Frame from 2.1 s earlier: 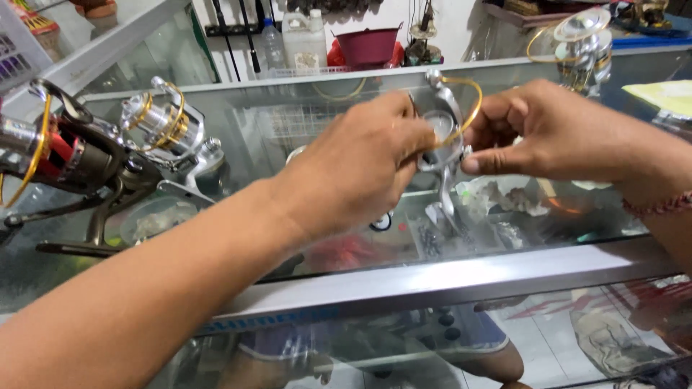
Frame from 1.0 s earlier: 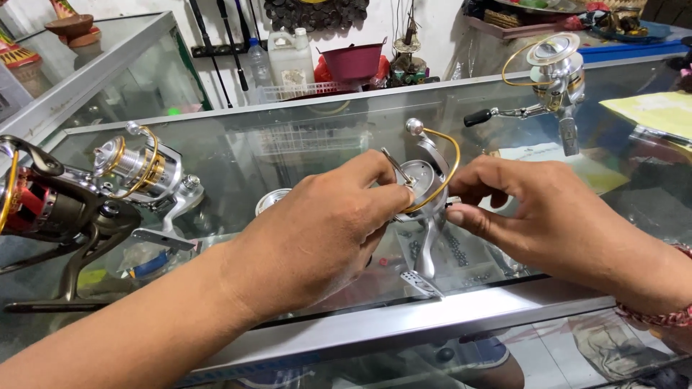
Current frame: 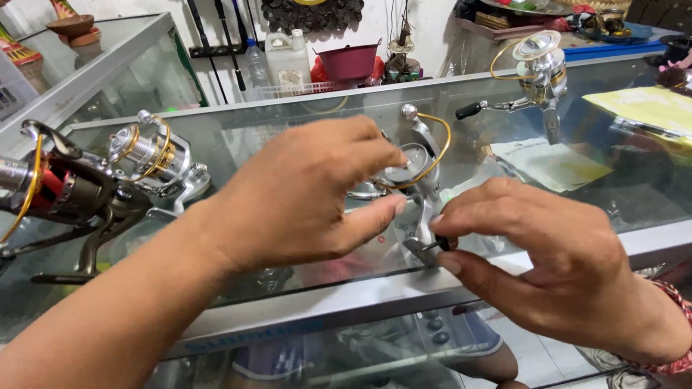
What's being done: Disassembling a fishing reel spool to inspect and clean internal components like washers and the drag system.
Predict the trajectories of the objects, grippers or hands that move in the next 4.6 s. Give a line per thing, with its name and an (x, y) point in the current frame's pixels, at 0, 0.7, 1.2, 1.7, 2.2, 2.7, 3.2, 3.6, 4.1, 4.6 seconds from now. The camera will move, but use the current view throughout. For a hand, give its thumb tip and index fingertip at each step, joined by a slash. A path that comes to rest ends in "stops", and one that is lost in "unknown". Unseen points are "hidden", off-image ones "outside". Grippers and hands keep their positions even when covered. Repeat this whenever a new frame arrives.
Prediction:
silver reel body with gold bail: (416, 168) (416, 168) (416, 168) (419, 171) (424, 169) (429, 167) (440, 164) (396, 173) (371, 176) (370, 178)
silver crank handle with black knob: (365, 192) (365, 192) (365, 192) (365, 192) (386, 211) (392, 205) (356, 164) (304, 371) (280, 237) (287, 222)
small black and silver screw cap: (441, 243) (360, 247) (319, 250) (324, 245) stops
left hand: (396, 207)/(398, 169) (408, 313)/(437, 301) (325, 262)/(323, 249) (339, 252)/(338, 221) (370, 209)/(344, 219) (331, 193)/(352, 216) (301, 143)/(314, 156) (278, 325)/(286, 294) (269, 247)/(286, 163) (255, 228)/(301, 184)
right hand: (440, 261)/(438, 228) (429, 295)/(439, 262) (421, 271)/(413, 224) (428, 260)/(426, 245) (434, 255)/(435, 251) (439, 248)/(440, 246) (448, 241)/(448, 237) (430, 245)/(420, 236) (416, 232)/(404, 223) (478, 189)/(452, 164)

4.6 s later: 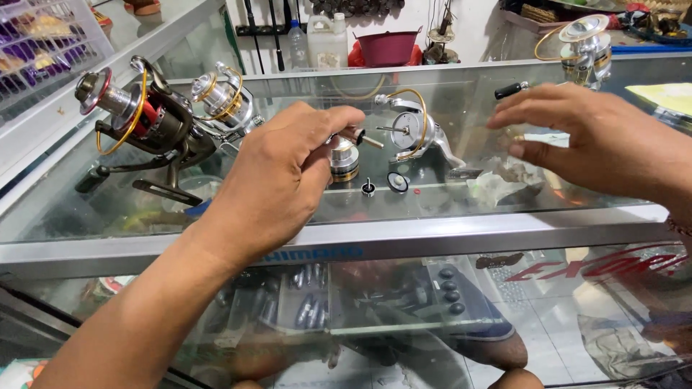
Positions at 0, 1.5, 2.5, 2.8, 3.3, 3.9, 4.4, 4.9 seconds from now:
silver crank handle with black knob: (355, 135) (372, 182) (392, 248) (380, 259) (390, 262) (400, 288) (411, 295) (415, 277)
crumpled white tissue: (506, 178) hidden (404, 269) (402, 269) (479, 273) (429, 294) (453, 277) (406, 297)
left hand: (317, 155)/(360, 120) (363, 187)/(371, 181) (389, 266)/(388, 259) (388, 266)/(384, 257) (395, 271)/(389, 264) (413, 295)/(406, 278) (409, 325)/(415, 285) (407, 300)/(408, 269)
right hand: (510, 151)/(488, 129) (400, 199)/(397, 193) (421, 279)/(430, 265) (417, 279)/(420, 259) (436, 271)/(443, 261) (435, 295)/(434, 279) (463, 281)/(461, 259) (422, 335)/(413, 309)

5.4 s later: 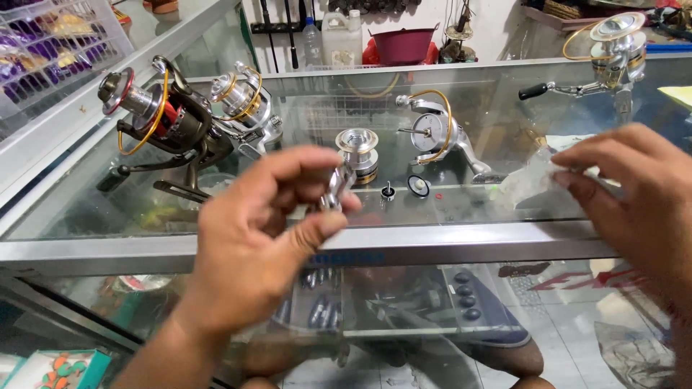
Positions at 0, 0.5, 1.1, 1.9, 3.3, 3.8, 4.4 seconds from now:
silver reel body with gold bail: (436, 133) (438, 133) (477, 116) stops
silver crank handle with black knob: (334, 189) (356, 122) (363, 140) (375, 169) (375, 191) (370, 178) (360, 175)
crumpled white tissue: (564, 170) (556, 137) (556, 137) (556, 137) (562, 146) (564, 145) (415, 208)
left hand: (342, 218)/(339, 163) (351, 148)/(356, 107) (352, 154)/(371, 126) (364, 184)/(370, 158) (380, 171)/(380, 151) (362, 156)/(361, 144) (349, 151)/(346, 144)
right hand: (558, 175)/(559, 156) (486, 192)/(463, 173) (505, 163)/(500, 136) (387, 177)/(388, 160) (582, 164)/(564, 145) (565, 158)/(565, 136) (402, 220)/(403, 199)

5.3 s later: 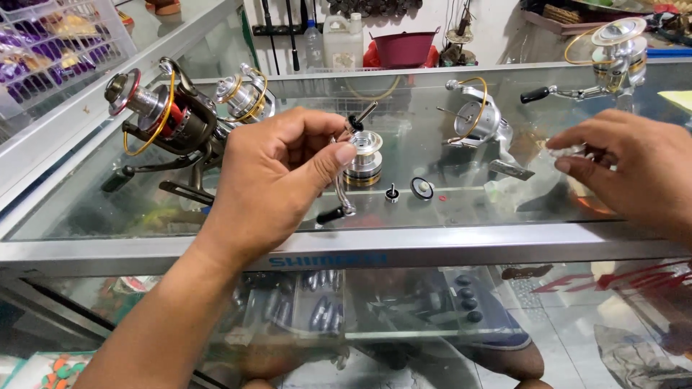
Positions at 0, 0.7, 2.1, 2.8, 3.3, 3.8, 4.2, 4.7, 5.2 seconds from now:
silver crank handle with black knob: (342, 178) (328, 143) (326, 211) (318, 209) stops
silver and gold reel spool: (364, 158) (364, 158) (364, 158) (379, 124) (382, 106) (380, 109) (394, 113) (377, 104) (372, 80)
crumpled white tissue: (568, 152) hidden hidden hidden hidden (551, 155) (554, 123) (387, 94) (381, 114)
left hand: (353, 150)/(352, 134) (332, 144)/(329, 132) (363, 179)/(344, 185) (393, 143)/(385, 108) (370, 141)/(389, 109) (371, 138)/(391, 101) (390, 142)/(414, 109) (410, 135)/(405, 121) (395, 135)/(412, 123)
right hand: (559, 161)/(553, 146) (392, 162)/(372, 124) (412, 146)/(393, 124) (423, 117)/(402, 103) (414, 101)/(399, 89) (552, 141)/(537, 116) (551, 132)/(545, 116) (406, 96)/(395, 84) (391, 157)/(376, 143)

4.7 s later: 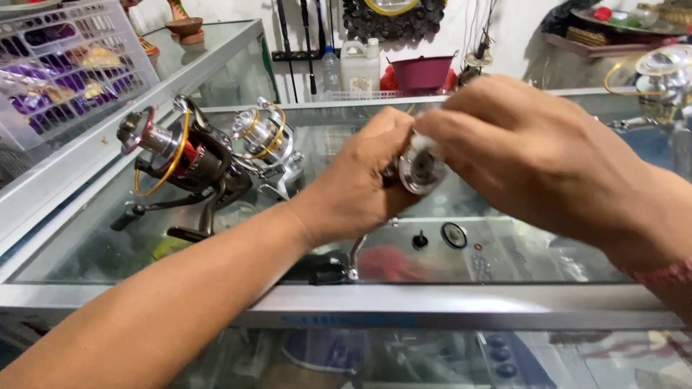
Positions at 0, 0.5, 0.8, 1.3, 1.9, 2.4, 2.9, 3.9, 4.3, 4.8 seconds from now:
silver and gold reel spool: (421, 170) (422, 165) (419, 174) (423, 204) (426, 195) (423, 191) (421, 189) (421, 192) stops
crumpled white tissue: (422, 142) (415, 166) (411, 182) (406, 171) (436, 149) hidden hidden hidden hidden (477, 167)
left hand: (445, 183)/(437, 165) (429, 184)/(448, 171) (436, 196)/(451, 175) (441, 206)/(429, 202) (442, 203)/(433, 200) (445, 198)/(451, 192) (442, 202)/(434, 200) (444, 215)/(437, 186) (446, 211)/(444, 199) (442, 207)/(436, 198)
right hand: (442, 141)/(429, 129) (426, 215)/(408, 195) (445, 215)/(418, 191) (455, 189)/(413, 176) (465, 166)/(446, 157) (458, 165)/(440, 154) (484, 150)/(458, 156) (473, 160)/(425, 127) (510, 145)/(479, 150) (459, 184)/(451, 141)

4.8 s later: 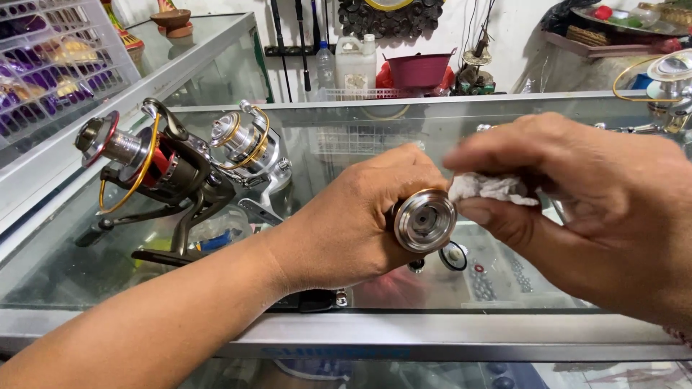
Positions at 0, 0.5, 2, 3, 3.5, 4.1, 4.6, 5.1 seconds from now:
silver and gold reel spool: (424, 220) (419, 244) (419, 231) (417, 200) (423, 213) (413, 199) (408, 206) (407, 155)
crumpled white tissue: (489, 189) hidden hidden hidden (470, 206) (456, 209) (466, 199) (478, 188)
left hand: (446, 230)/(440, 220) (420, 230)/(443, 223) (430, 218)/(424, 223) (432, 216)/(445, 213) (455, 221)/(442, 219) (445, 215)/(441, 203) (422, 215)/(427, 226) (439, 194)/(433, 153)
right hand: (466, 205)/(457, 156) (435, 240)/(422, 211) (454, 198)/(416, 200) (425, 253)/(410, 248) (468, 169)/(447, 194) (450, 189)/(431, 183) (440, 241)/(405, 218) (450, 184)/(450, 177)

